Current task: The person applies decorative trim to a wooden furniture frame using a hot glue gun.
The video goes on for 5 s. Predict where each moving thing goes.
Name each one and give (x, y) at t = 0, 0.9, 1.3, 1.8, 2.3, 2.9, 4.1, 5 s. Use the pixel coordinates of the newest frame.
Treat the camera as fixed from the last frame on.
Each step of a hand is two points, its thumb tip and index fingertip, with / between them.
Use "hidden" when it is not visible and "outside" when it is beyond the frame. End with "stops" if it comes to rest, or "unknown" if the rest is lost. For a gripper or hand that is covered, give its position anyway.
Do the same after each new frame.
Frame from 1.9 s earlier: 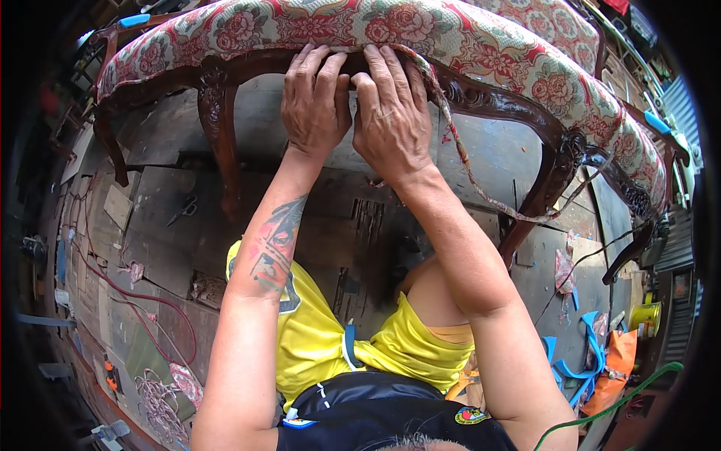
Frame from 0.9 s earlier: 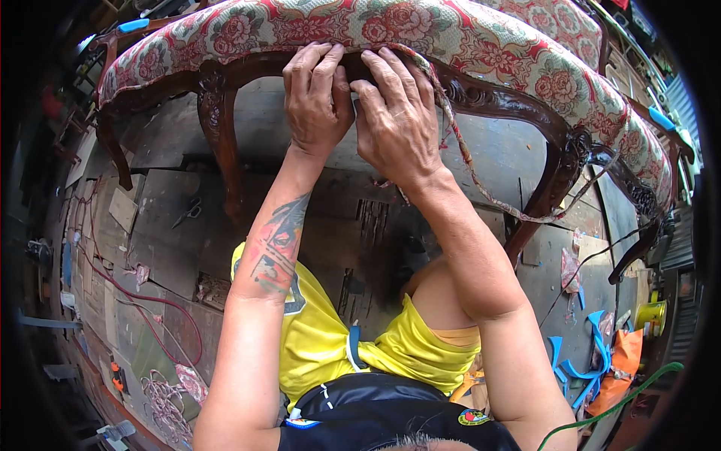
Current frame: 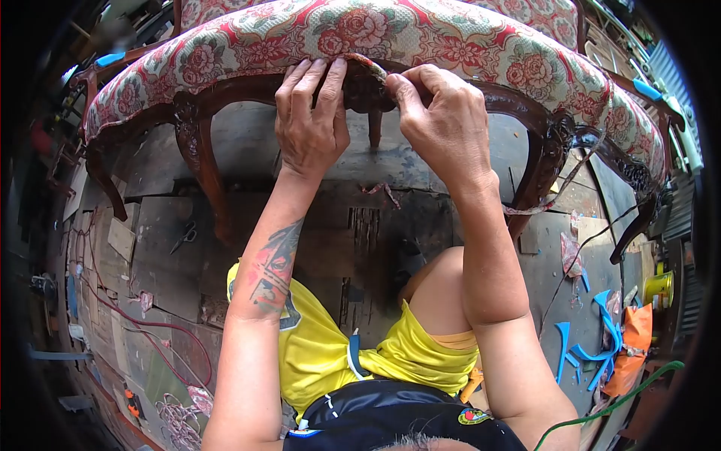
floral fabric trim cord: (514, 212) (502, 207) (482, 189) (517, 204) (426, 157) (489, 197) (389, 135) (391, 137)
yellow hot glue gun: (471, 384) (471, 384) (471, 384) (471, 384) (471, 384) (492, 379) (441, 107) (438, 95)
left hand: (336, 90)/(343, 62) (345, 92)/(349, 62) (329, 90)/(334, 63) (339, 92)/(343, 61) (382, 94)/(374, 62) (349, 90)/(351, 63) stops
right hand: (394, 77)/(403, 79) (376, 76)/(378, 80) (351, 99)/(347, 71) (400, 80)/(402, 89) (540, 349)/(538, 352) (486, 375)/(486, 374) (432, 138)/(425, 121) (435, 121)/(426, 117)

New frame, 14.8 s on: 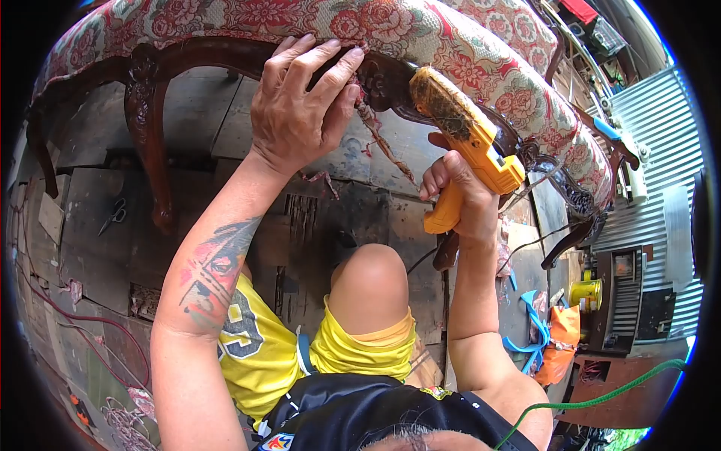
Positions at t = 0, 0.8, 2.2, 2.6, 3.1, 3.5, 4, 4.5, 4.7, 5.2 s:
floral fabric trim cord: (390, 154) (390, 155) (399, 160) (373, 144) (405, 166) (471, 227) (447, 192) stops
yellow hot glue gun: (466, 133) (466, 137) (529, 321) (416, 352) (423, 356) stops
left hand: (350, 85)/(363, 54) (351, 85)/(363, 54) (355, 75)/(353, 46) (324, 60)/(327, 37) (352, 82)/(366, 52) (340, 55)/(352, 35) (341, 71)/(361, 45) (345, 75)/(367, 45) (358, 79)/(370, 48) (365, 85)/(371, 47)
right hand: (448, 150)/(430, 136) (447, 154)/(430, 136) (512, 323)/(539, 320) (410, 361)/(437, 350) (412, 195)/(430, 175) (382, 84)/(389, 71) (419, 67)/(406, 44) (417, 76)/(398, 53) (414, 80)/(396, 56) (414, 85)/(400, 55)

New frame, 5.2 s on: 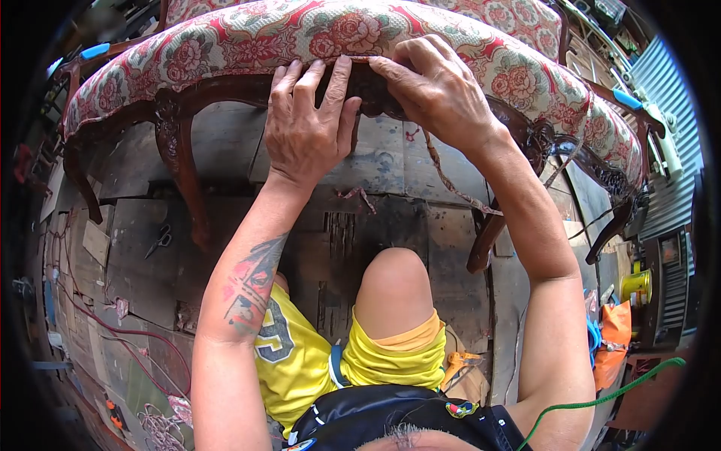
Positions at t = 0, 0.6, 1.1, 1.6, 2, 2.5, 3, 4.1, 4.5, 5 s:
floral fabric trim cord: (447, 183) (446, 184) (448, 183) (448, 185) (452, 185) (452, 185) (454, 187) (457, 189) (556, 175) (455, 187)
left hand: (352, 95)/(347, 60) (345, 94)/(351, 59) (348, 95)/(353, 59) (354, 98)/(362, 61) (355, 97)/(362, 60) (358, 98)/(356, 59) (355, 94)/(351, 57) (374, 99)/(366, 60) stops

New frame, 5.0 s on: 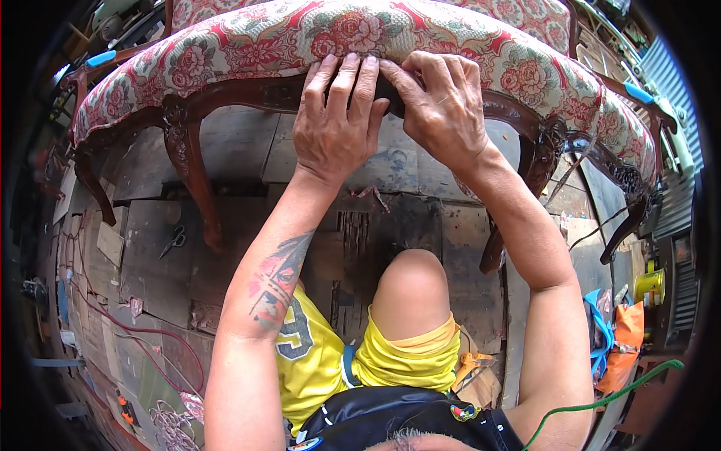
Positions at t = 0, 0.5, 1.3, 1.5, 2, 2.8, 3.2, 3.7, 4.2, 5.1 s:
floral fabric trim cord: (464, 188) (462, 189) (460, 189) (460, 190) (466, 188) (567, 176) (567, 176) (567, 177) stops
left hand: (381, 96)/(375, 60) (383, 99)/(373, 62) (383, 100)/(373, 59) (380, 99)/(371, 59) (359, 77)/(343, 64) (363, 64)/(336, 51) (366, 66)/(339, 47) (368, 63)/(351, 47) (370, 66)/(366, 59) (348, 57)/(340, 60)

